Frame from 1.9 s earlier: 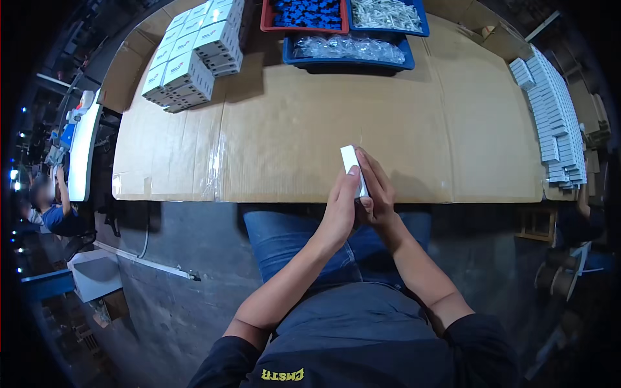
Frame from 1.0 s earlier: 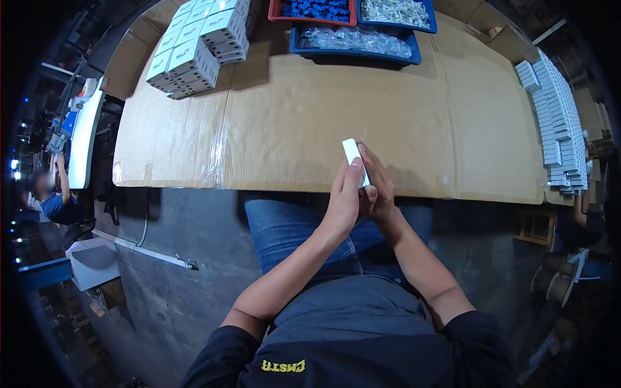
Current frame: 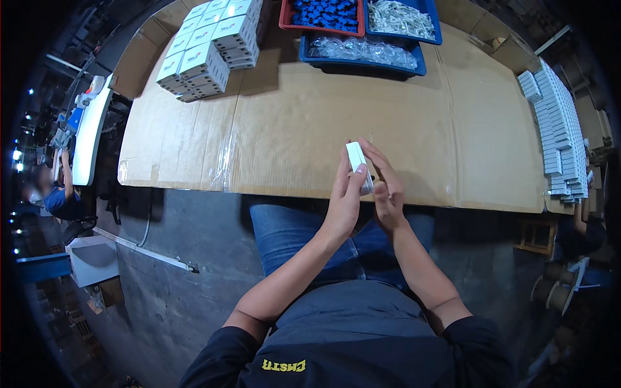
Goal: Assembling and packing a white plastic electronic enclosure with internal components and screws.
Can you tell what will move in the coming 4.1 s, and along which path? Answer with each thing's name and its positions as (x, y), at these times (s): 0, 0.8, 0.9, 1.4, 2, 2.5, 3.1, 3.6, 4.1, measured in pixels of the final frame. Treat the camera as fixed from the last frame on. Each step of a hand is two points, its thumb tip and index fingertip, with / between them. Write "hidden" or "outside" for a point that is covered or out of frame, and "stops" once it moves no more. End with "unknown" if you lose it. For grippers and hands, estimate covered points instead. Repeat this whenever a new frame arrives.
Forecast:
white plastic enclosure base: (358, 166) (351, 167) (351, 168) (351, 169) (343, 178) (340, 181) (345, 191) (344, 194) (342, 188)
white square enclosure lid: (366, 166) (359, 167) (359, 168) (359, 166) (351, 176) (349, 180) (355, 189) (355, 191) (351, 185)
left hand: (356, 165)/(352, 147) (354, 174)/(342, 148) (356, 176)/(341, 147) (360, 182)/(338, 142) (357, 202)/(335, 148) (344, 200)/(334, 157) (347, 213)/(339, 163) (345, 219)/(337, 165) (347, 211)/(333, 159)
right hand: (378, 188)/(365, 150) (363, 188)/(357, 165) (364, 188)/(357, 164) (382, 165)/(365, 158) (345, 187)/(343, 166) (349, 194)/(344, 171) (359, 202)/(348, 175) (360, 203)/(347, 178) (356, 195)/(343, 175)

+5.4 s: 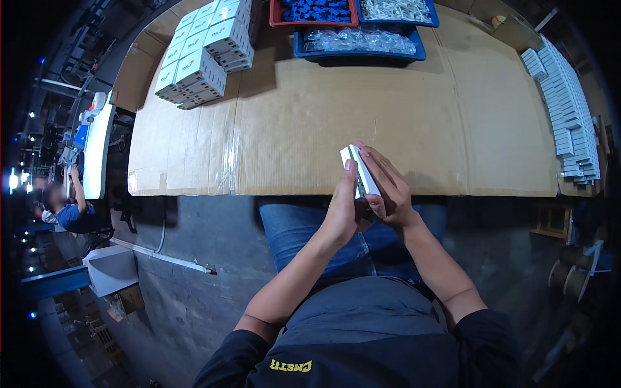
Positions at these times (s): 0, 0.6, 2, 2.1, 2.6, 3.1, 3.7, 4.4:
white plastic enclosure base: (353, 172) (353, 173) (341, 175) (341, 174) (344, 178) (346, 178) (354, 176) (377, 169)
white square enclosure lid: (366, 171) (366, 172) (348, 172) (349, 169) (354, 175) (355, 173) (369, 172) (387, 166)
left hand: (345, 161)/(373, 168) (349, 163)/(375, 170) (353, 197)/(333, 145) (351, 194)/(334, 144) (342, 189)/(341, 154) (348, 192)/(341, 151) (335, 166)/(363, 155) (367, 176)/(377, 168)
right hand: (363, 198)/(364, 151) (374, 195)/(365, 151) (341, 177)/(344, 160) (343, 179)/(340, 161) (356, 180)/(345, 166) (359, 180)/(346, 169) (361, 213)/(374, 158) (398, 204)/(382, 148)

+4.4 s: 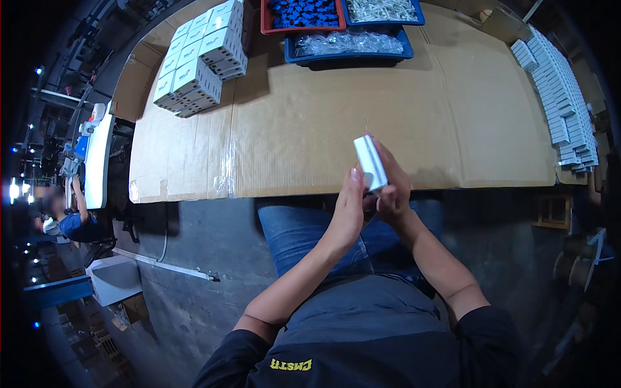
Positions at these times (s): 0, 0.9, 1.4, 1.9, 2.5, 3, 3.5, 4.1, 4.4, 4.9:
white plastic enclosure base: (367, 165) (344, 159) (341, 161) (335, 159) (354, 162) (347, 166) (340, 160) (323, 164) (352, 186) (376, 201)
white square enclosure lid: (376, 161) (350, 155) (349, 158) (343, 155) (361, 158) (354, 163) (348, 158) (334, 165) (361, 185) (386, 199)
left hand: (357, 172)/(369, 165) (346, 157)/(353, 153) (344, 159)/(354, 156) (339, 158)/(344, 148) (366, 189)/(342, 138) (354, 174)/(342, 142) (350, 177)/(332, 140) (328, 171)/(312, 137) (353, 222)/(345, 149) (391, 235)/(373, 164)
right hand: (388, 196)/(371, 143) (363, 175)/(358, 153) (363, 176)/(357, 155) (361, 173)/(350, 153) (362, 154)/(355, 146) (352, 164)/(353, 144) (350, 172)/(352, 171) (336, 193)/(342, 153) (365, 163)/(343, 173) (371, 180)/(351, 176)

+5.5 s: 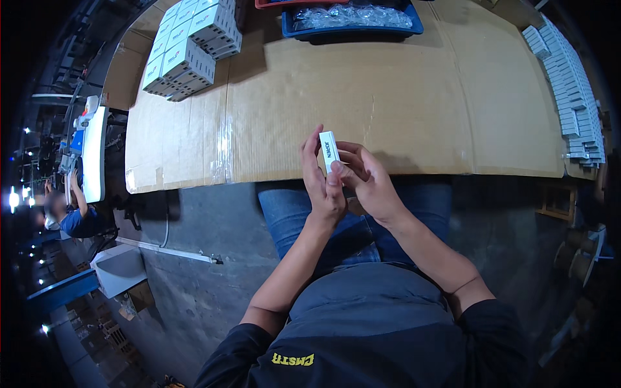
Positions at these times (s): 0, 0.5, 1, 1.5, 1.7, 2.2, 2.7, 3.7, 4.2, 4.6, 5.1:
white plastic enclosure base: (330, 155) (322, 166) (319, 170) (326, 149) (326, 125) (332, 110) (328, 110) (334, 111) (332, 93) (328, 94) (328, 98)
white square enclosure lid: (337, 152) (332, 161) (335, 161) (357, 144) (378, 121) (381, 99) (386, 114) stops
left hand: (333, 171)/(316, 128) (319, 181)/(320, 142) (309, 180)/(319, 144) (324, 147)/(318, 121) (315, 127)/(306, 100) (332, 115)/(307, 90) (339, 136)/(317, 98) stops
right hand: (336, 162)/(333, 147) (336, 173)/(329, 180) (338, 171)/(332, 180) (358, 142)/(350, 133) (400, 112)/(376, 116) (390, 102)/(394, 86) (382, 133)/(389, 113) (395, 103)/(398, 92) (391, 15)/(394, 12) (379, 11)/(392, 13) (397, 12)/(401, 13)

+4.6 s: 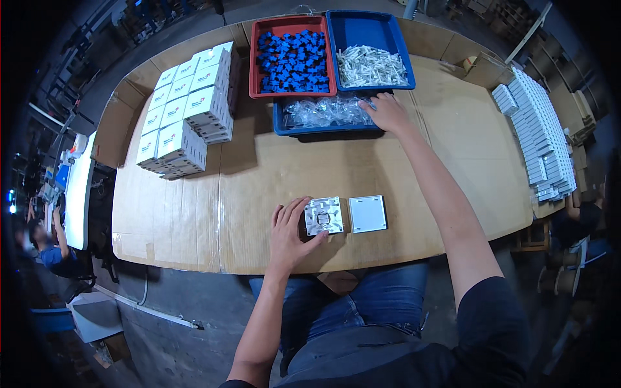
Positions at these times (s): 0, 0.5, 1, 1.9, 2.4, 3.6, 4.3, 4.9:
small clear plastic bag: hidden (379, 103) (380, 123) (329, 213) (329, 219) (344, 212) (335, 213) (337, 222)
left hand: (325, 232)/(307, 200) (323, 231)/(305, 200) (308, 218)/(292, 198) (306, 212)/(317, 210) (301, 223)/(314, 217) (335, 224)/(336, 223) (338, 230)/(341, 222) (329, 217)/(336, 217)
right hand: (363, 101)/(373, 99) (379, 103)/(383, 102) (397, 120)/(394, 117) (370, 201)/(359, 208) (371, 202)/(361, 206) (377, 201)/(372, 201) (350, 223)/(346, 213) (352, 225)/(352, 216)

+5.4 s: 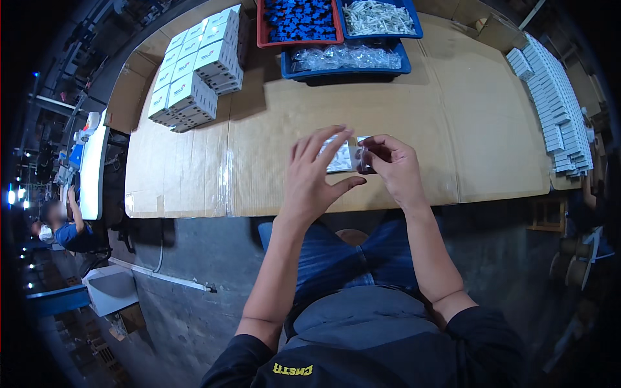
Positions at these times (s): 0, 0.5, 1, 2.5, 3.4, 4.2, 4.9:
small clear plastic bag: (363, 157) (350, 161) (360, 190) (349, 197) (350, 201) (350, 204) (355, 195)
screw with white wall plug: hidden hidden hidden hidden (384, 4) outside (358, 177)
left hand: (352, 167)/(342, 127) (357, 176)/(351, 153) (351, 176)/(366, 181) (337, 181)/(365, 192) (343, 187)/(369, 200) (340, 186)/(367, 201) (346, 176)/(369, 188)
right hand: (365, 152)/(362, 145) (367, 152)/(366, 150) (361, 171)/(338, 175) (399, 26)/(397, 25) (387, 4)/(385, 4) outside (363, 177)/(364, 171)

